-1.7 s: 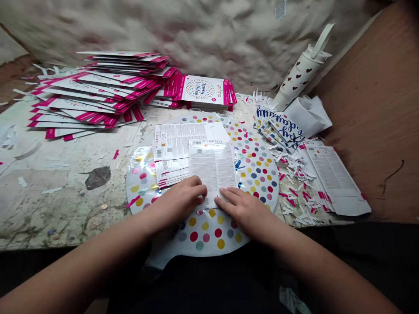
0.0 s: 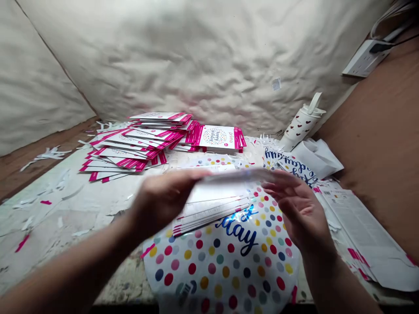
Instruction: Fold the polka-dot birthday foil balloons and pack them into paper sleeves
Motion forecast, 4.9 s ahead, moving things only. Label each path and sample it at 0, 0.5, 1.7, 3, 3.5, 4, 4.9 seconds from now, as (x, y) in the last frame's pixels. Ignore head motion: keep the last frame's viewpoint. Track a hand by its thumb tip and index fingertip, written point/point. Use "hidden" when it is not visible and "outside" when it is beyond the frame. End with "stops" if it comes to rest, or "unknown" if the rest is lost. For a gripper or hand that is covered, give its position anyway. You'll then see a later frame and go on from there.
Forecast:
white and pink paper sleeve: (232, 178) (156, 114) (160, 116) stops
white and pink paper sleeve: (209, 194) (209, 194) (209, 194) (223, 298) (270, 225) (261, 229) (253, 275)
folded polka-dot foil balloon: (296, 169) (296, 169) (273, 254) (258, 256) (259, 216) (252, 232) hidden
left hand: (195, 177)/(204, 163) (184, 127)/(179, 118) (256, 246)/(262, 245) (249, 255)/(251, 250) (244, 254)/(235, 200) (237, 252)/(236, 211) (238, 253)/(235, 267)
right hand: (281, 197)/(280, 176) (279, 193)/(274, 188) (290, 248)/(278, 226) (260, 241)/(260, 241) (284, 259)/(284, 231) (284, 259)/(286, 230) (245, 245)/(237, 242)

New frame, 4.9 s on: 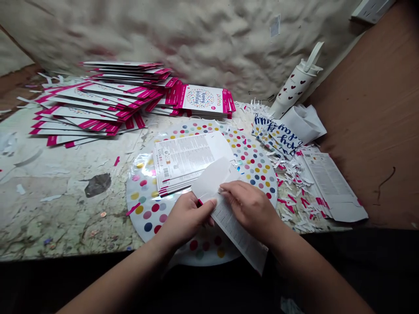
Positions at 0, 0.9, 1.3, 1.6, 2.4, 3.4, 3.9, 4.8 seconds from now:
white and pink paper sleeve: (232, 218) (243, 172) (224, 185) (224, 181) (222, 178) (238, 157) (114, 53) (127, 60)
white and pink paper sleeve: (190, 155) (190, 155) (190, 155) (190, 155) (190, 155) (190, 155) (190, 155) (209, 222)
folded polka-dot foil balloon: (280, 138) (280, 138) (280, 138) (280, 138) (280, 138) (280, 138) (280, 138) (259, 158)
left hand: (219, 203)/(216, 215) (204, 204)/(216, 185) (212, 224)/(214, 222) (209, 202)/(208, 200) (206, 195)/(209, 199) (175, 157)/(179, 139) (149, 66)/(142, 56) (229, 187)/(230, 183)
right hand: (226, 196)/(219, 195) (256, 211)/(242, 194) (237, 224)/(231, 223) (236, 212)/(229, 206) (228, 217)/(219, 206) (258, 158)/(260, 135) (235, 185)/(229, 184) (250, 172)/(242, 169)

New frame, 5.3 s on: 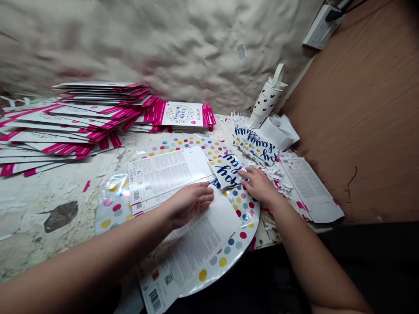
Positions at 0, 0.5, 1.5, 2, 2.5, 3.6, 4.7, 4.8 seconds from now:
white and pink paper sleeve: (187, 249) (199, 237) (194, 261) (196, 253) (219, 188) (209, 239) (205, 201) (199, 208)
folded polka-dot foil balloon: (228, 171) (247, 179) (245, 206) (229, 214) (219, 187) hidden hidden hidden
left hand: (213, 189)/(215, 186) (238, 187)/(234, 192) (221, 219)/(219, 217) (216, 211)/(217, 209) (192, 212)/(187, 167) (202, 220)/(194, 235) (175, 228)/(193, 216) (179, 240)/(192, 231)
right hand: (243, 181)/(238, 174) (254, 178)/(245, 170) (245, 209)/(241, 204) (224, 205)/(223, 202) (226, 212)/(227, 189) (209, 209)/(202, 211) (229, 222)/(214, 210) (219, 237)/(208, 231)

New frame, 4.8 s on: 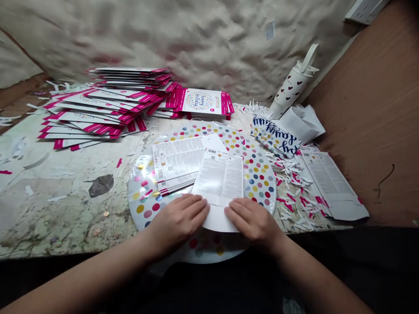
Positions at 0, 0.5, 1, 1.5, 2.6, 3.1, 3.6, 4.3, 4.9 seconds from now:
white and pink paper sleeve: (220, 188) (222, 182) (216, 176) (217, 174) (241, 182) (126, 50) (129, 67) stops
white and pink paper sleeve: (180, 157) (180, 157) (180, 157) (180, 157) (180, 157) (180, 157) (196, 151) (188, 160) (209, 240)
folded polka-dot foil balloon: (280, 140) (280, 140) (280, 140) (280, 140) (280, 140) (280, 140) (280, 140) (284, 125) (254, 197)
left hand: (200, 214)/(211, 209) (207, 202)/(198, 196) (209, 199)/(210, 207) (203, 194)/(205, 207) (217, 188)/(218, 157) (94, 24)/(107, 38) (196, 174)/(195, 151) (199, 183)/(196, 171) (226, 189)/(234, 185)
right hand: (237, 217)/(226, 210) (232, 208)/(229, 203) (226, 210)/(216, 196) (213, 217)/(214, 196) (272, 139)/(268, 143) (285, 160)/(282, 158) (285, 153)/(285, 147) (298, 135)/(296, 124) (265, 189)/(258, 186)

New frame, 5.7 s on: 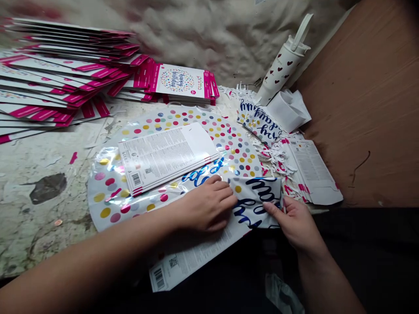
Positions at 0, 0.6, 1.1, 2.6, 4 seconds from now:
white and pink paper sleeve: (196, 244) (190, 242) (223, 163) (208, 204) (194, 176)
folded polka-dot foil balloon: (255, 203) (232, 206) (218, 162) hidden hidden
left hand: (228, 220)/(230, 210) (222, 206)/(222, 202) (201, 181)/(193, 132) (192, 195)/(190, 218) (187, 205)/(181, 197)
right hand: (267, 203)/(264, 200) (235, 195)/(232, 196) (239, 187)/(238, 171) (256, 173)/(258, 165) (213, 204)/(208, 198)

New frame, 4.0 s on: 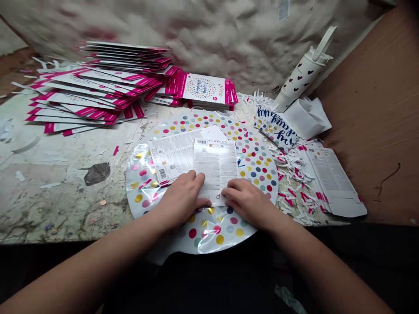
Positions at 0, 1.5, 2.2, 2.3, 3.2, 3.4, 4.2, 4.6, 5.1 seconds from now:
white and pink paper sleeve: (215, 172) (253, 176) (116, 33) (123, 38) stops
white and pink paper sleeve: (174, 154) (174, 154) (174, 154) (174, 154) (174, 154) (174, 154) (190, 206) (190, 208) (192, 211)
folded polka-dot foil balloon: (279, 132) (279, 132) (279, 132) (279, 132) (242, 161) (250, 208) (250, 182) (253, 182) (244, 186)
left hand: (207, 199)/(201, 191) (213, 189)/(225, 153) (145, 50)/(140, 37) (187, 117)/(183, 102) (245, 161)/(243, 165) (238, 202)/(235, 203) (220, 189)/(225, 187) (221, 190)/(225, 188) (227, 190)/(225, 190)
right hand: (230, 201)/(226, 195) (274, 177)/(274, 165) (265, 156)/(263, 155) (280, 147)/(279, 143) (255, 175)/(261, 151) (273, 196)/(262, 185) (264, 176)/(262, 174) (267, 178)/(265, 176) (254, 177)/(253, 173)

